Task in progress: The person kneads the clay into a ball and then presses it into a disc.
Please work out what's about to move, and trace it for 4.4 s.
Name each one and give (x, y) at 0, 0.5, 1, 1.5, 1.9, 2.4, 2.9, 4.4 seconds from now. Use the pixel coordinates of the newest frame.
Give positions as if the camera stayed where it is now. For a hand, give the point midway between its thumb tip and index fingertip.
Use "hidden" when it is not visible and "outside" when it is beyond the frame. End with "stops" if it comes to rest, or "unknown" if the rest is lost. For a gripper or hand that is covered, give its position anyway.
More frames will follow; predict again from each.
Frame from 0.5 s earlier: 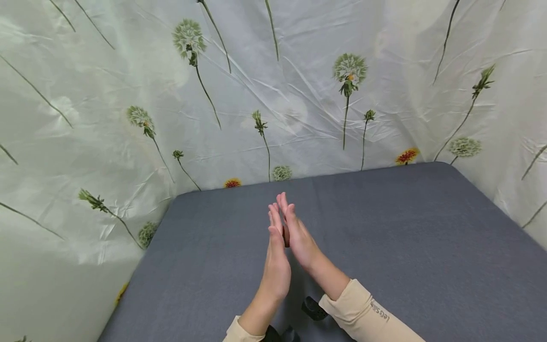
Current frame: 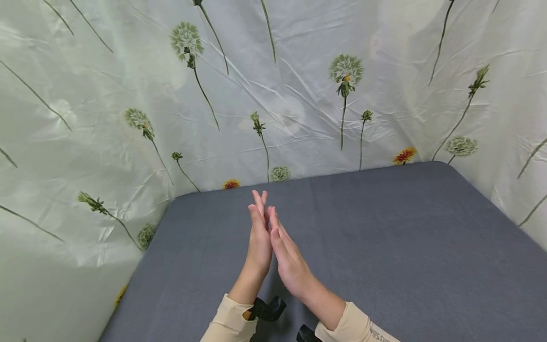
brown clay ball: (287, 240) (290, 244) (277, 234) (284, 238) (287, 241) (281, 239) (294, 245) (292, 240)
left hand: (249, 196) (275, 221) (252, 199) (267, 208) (268, 213) (260, 197) (278, 221) (272, 214)
right hand: (269, 217) (289, 185) (276, 208) (282, 204) (284, 202) (281, 215) (290, 192) (291, 200)

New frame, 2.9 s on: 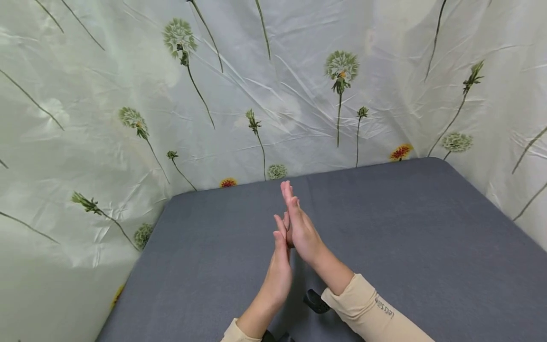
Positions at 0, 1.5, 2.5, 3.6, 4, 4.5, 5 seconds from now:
brown clay ball: (290, 243) (288, 238) (288, 242) (284, 241) (284, 237) (279, 238) (288, 236)
left hand: (274, 219) (268, 212) (269, 218) (273, 210) (262, 207) (258, 197) (272, 211)
right hand: (286, 190) (287, 198) (282, 196) (280, 202) (282, 204) (279, 214) (288, 194)

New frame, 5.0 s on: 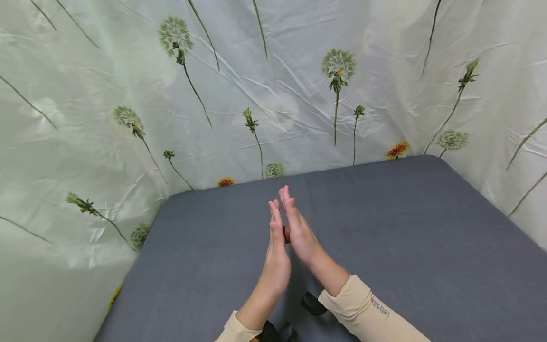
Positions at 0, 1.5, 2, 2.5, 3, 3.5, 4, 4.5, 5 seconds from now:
brown clay ball: (286, 235) (273, 230) (284, 229) (290, 225) (284, 229) (280, 224) (286, 229) (282, 229) (275, 230)
left hand: (270, 210) (248, 189) (266, 199) (267, 191) (270, 202) (253, 185) (268, 201) (257, 193) (250, 188)
right hand: (285, 192) (275, 210) (281, 194) (286, 195) (283, 188) (281, 195) (283, 185) (279, 200) (277, 209)

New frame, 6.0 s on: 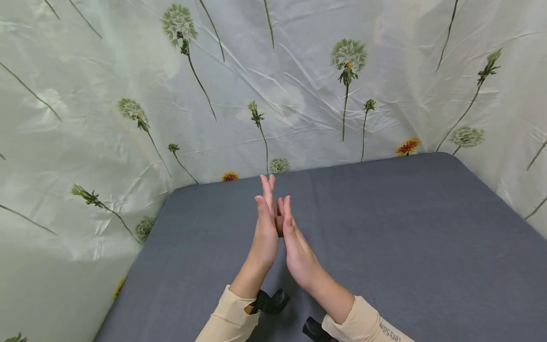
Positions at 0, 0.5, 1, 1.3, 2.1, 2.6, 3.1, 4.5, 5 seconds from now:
left hand: (256, 184) (274, 204) (266, 203) (252, 186) (268, 207) (252, 185) (269, 212) (253, 193) (256, 190)
right hand: (285, 206) (289, 196) (284, 194) (276, 209) (280, 190) (272, 210) (277, 192) (282, 202) (279, 207)

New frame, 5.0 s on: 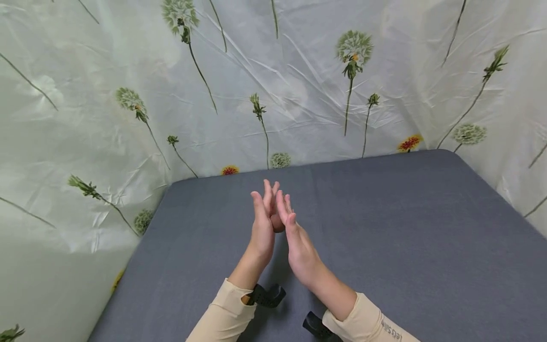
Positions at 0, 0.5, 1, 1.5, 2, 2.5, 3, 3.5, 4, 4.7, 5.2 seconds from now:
left hand: (258, 185) (263, 193) (260, 189) (262, 194) (270, 188) (262, 186) (267, 186) (258, 180) (257, 178) (261, 199) (254, 188)
right hand: (282, 202) (287, 190) (279, 204) (285, 196) (288, 204) (286, 205) (283, 208) (284, 201) (278, 217) (281, 204) (280, 225)

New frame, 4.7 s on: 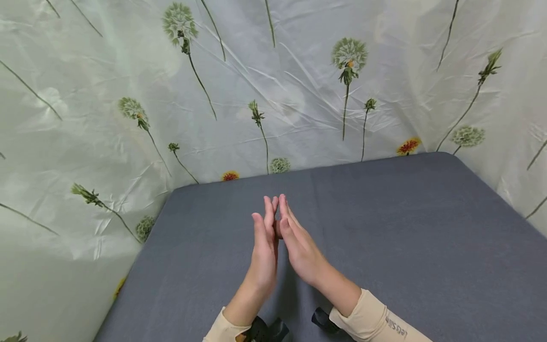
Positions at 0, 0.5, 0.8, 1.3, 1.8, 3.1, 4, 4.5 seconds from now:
brown clay ball: (279, 230) (273, 233) (286, 234) (286, 233) (280, 234) (306, 236) (299, 239) (280, 242)
left hand: (259, 203) (252, 193) (271, 212) (265, 212) (263, 203) (290, 227) (283, 229) (265, 222)
right hand: (279, 207) (277, 229) (285, 212) (287, 212) (288, 230) (307, 223) (301, 234) (286, 249)

